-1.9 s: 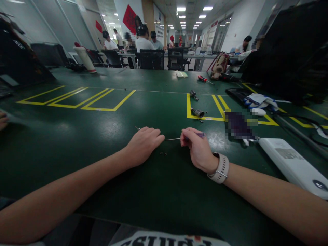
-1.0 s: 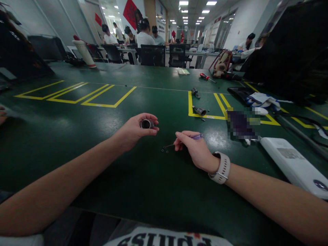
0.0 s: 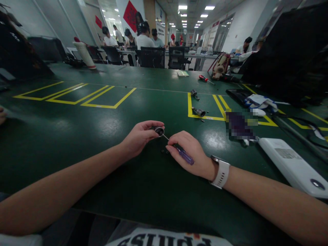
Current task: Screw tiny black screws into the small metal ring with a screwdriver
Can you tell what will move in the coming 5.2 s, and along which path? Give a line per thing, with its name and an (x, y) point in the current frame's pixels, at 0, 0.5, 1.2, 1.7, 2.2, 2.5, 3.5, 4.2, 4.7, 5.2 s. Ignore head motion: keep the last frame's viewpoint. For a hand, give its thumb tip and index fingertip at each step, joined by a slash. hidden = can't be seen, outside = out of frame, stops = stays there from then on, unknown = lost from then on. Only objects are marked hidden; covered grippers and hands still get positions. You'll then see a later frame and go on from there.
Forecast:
purple-handled screwdriver: (178, 148) (176, 151) (175, 156) (186, 141) (186, 143) (179, 161) (182, 144) (178, 156) (179, 157) (178, 159)
left hand: (161, 135)/(164, 125) (163, 136)/(164, 128) (163, 134)/(165, 129) (162, 134)/(164, 128) (163, 136)/(165, 129) (163, 134)/(165, 127) (164, 135)/(165, 128) (162, 134)/(163, 127) (165, 138)/(168, 129) (165, 136)/(169, 131)
right hand: (170, 149)/(168, 149) (168, 152)/(166, 151) (166, 155)/(165, 154) (179, 131)/(180, 145) (174, 135)/(178, 149) (166, 158)/(172, 163) (171, 138)/(172, 150) (168, 154)/(172, 158) (167, 153)/(168, 154) (167, 154)/(169, 156)

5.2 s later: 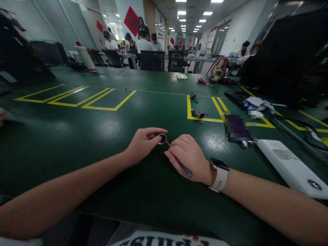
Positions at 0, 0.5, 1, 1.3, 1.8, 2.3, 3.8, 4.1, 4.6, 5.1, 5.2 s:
small black cylinder with metal ring: (161, 139) (162, 140) (158, 132) (159, 132) (160, 133) (164, 138) (154, 126) (131, 112) (129, 111) (140, 109) (145, 114)
purple-handled screwdriver: (178, 160) (177, 160) (181, 147) (181, 149) (183, 154) (181, 156) (177, 155) (175, 156) (174, 148) (178, 143) (184, 140)
left hand: (165, 137)/(169, 133) (165, 138)/(169, 133) (160, 135)/(161, 125) (161, 135)/(160, 127) (162, 135)/(161, 127) (165, 139)/(167, 132) (159, 131)/(159, 120) (134, 116)/(136, 109) (132, 115)/(133, 110) (143, 113)/(142, 107) (149, 119)/(146, 111)
right hand: (167, 156)/(169, 157) (166, 156)/(168, 157) (173, 139)/(175, 153) (171, 143)/(174, 157) (173, 149)/(173, 157) (169, 152)/(168, 154) (167, 155)/(167, 156) (165, 157)/(167, 159) (168, 152)/(166, 151) (170, 145)/(168, 146) (176, 139)/(172, 142)

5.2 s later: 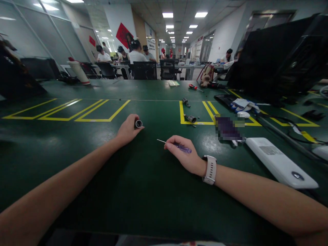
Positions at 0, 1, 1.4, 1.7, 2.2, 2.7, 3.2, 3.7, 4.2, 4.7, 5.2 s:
small black cylinder with metal ring: (138, 124) (155, 149) (154, 148) (155, 149) (154, 150) (154, 150) (154, 150) (154, 150) (154, 148) (151, 143) (152, 145)
purple-handled screwdriver: (175, 146) (172, 154) (174, 147) (171, 154) (175, 147) (174, 146) (174, 148) (174, 147) (178, 147) (174, 146) (173, 148)
left hand: (143, 127)/(140, 121) (158, 148)/(157, 150) (157, 147)/(157, 149) (157, 149)/(156, 150) (157, 150)/(157, 152) (157, 151)/(157, 153) (157, 150)/(157, 152) (158, 151)/(157, 152) (156, 149)/(156, 149) (158, 143)/(154, 145) (160, 145)/(155, 146)
right hand: (167, 146)/(164, 148) (166, 153)/(162, 158) (171, 142)/(165, 148) (166, 156)/(163, 159) (171, 145)/(167, 150) (172, 144)/(168, 149) (170, 147)/(166, 153) (170, 146)/(166, 150) (176, 143)/(173, 149) (172, 144)/(168, 146) (167, 147)/(164, 151)

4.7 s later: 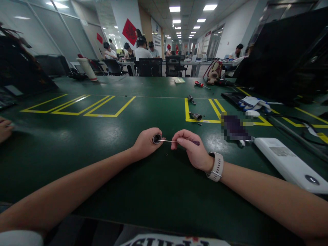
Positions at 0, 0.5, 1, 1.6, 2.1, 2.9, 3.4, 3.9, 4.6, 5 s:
right hand: (178, 140)/(174, 142) (173, 143)/(169, 146) (172, 147)/(167, 149) (176, 139)/(173, 142) stops

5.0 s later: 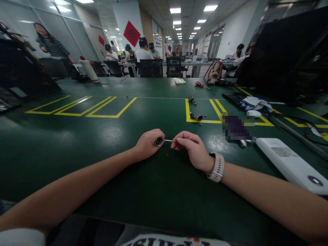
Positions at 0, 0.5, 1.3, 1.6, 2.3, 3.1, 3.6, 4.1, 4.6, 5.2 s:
left hand: (163, 141)/(161, 144) (164, 141)/(160, 144) (163, 141)/(161, 144) (163, 140)/(160, 143) (159, 140)/(163, 136) (165, 142)/(163, 140) (161, 142)/(162, 143) (161, 142)/(161, 144) (161, 144)/(161, 145) (160, 144)/(162, 146)
right hand: (177, 139)/(174, 143) (177, 139)/(174, 142) (178, 139)/(175, 143) (181, 139)/(179, 143) (177, 139)/(174, 143) (172, 143)/(168, 145) (176, 140)/(173, 145) (173, 145)/(171, 151) (176, 140)/(175, 145) (178, 139)/(176, 144)

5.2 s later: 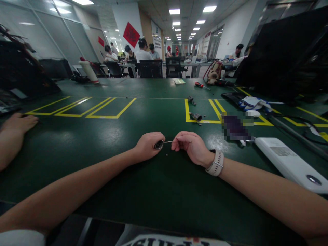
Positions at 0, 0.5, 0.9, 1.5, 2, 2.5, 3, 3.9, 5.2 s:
small black cylinder with metal ring: (159, 145) (158, 141) (157, 139) (155, 136) (145, 124) (141, 124) (142, 125) (147, 123) (164, 131)
purple-handled screwdriver: (181, 141) (180, 140) (181, 141) (180, 136) (159, 159) (163, 139) (169, 124) (199, 149) (201, 153)
left hand: (160, 144)/(162, 146) (159, 142)/(161, 143) (158, 141)/(159, 141) (161, 138)/(158, 137) (152, 125)/(148, 124) (150, 126)/(144, 124) (150, 127)/(145, 125) (152, 126)/(150, 122) (166, 132)/(168, 125)
right hand: (177, 139)/(175, 144) (179, 138)/(178, 143) (179, 139)/(178, 145) (175, 137)/(174, 138) (161, 162)/(151, 160) (163, 142)/(159, 144) (168, 128)/(166, 126) (195, 150)/(185, 148) (193, 143)/(196, 158)

